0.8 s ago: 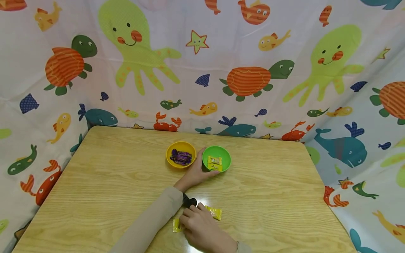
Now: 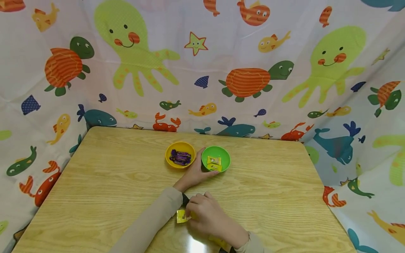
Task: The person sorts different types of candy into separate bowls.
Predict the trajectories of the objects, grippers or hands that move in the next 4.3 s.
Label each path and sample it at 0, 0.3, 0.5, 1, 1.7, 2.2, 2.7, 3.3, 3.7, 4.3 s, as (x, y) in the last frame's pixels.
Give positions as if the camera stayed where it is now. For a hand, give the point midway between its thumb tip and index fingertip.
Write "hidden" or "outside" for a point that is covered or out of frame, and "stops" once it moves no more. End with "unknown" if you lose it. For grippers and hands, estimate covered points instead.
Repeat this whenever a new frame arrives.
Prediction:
yellow wrapped candy: (184, 216) (193, 198) (200, 184) (211, 161) stops
right hand: (191, 216) (197, 198) (202, 185) (213, 162) (215, 162) (215, 160) (220, 176) (217, 203) (215, 208) (215, 211)

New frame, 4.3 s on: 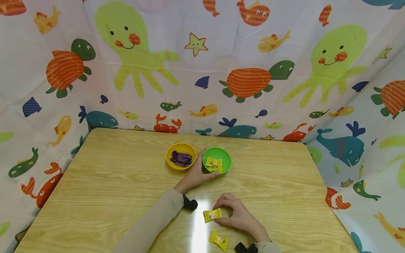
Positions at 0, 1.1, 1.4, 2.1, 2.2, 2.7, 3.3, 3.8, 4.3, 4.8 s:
yellow wrapped candy: (213, 215) (219, 185) (219, 164) (213, 158) stops
right hand: (216, 213) (222, 185) (222, 165) (218, 157) (217, 158) (219, 155) (221, 172) (222, 218) (218, 237) (220, 238)

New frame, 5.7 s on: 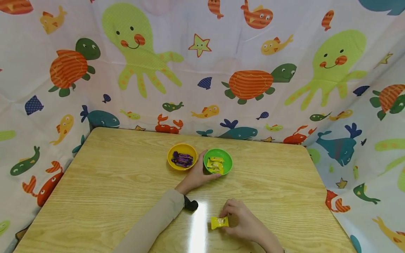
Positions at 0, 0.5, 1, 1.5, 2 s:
yellow wrapped candy: (220, 223) (222, 190) (218, 163) (215, 165) (215, 166)
right hand: (222, 222) (225, 191) (222, 166) stops

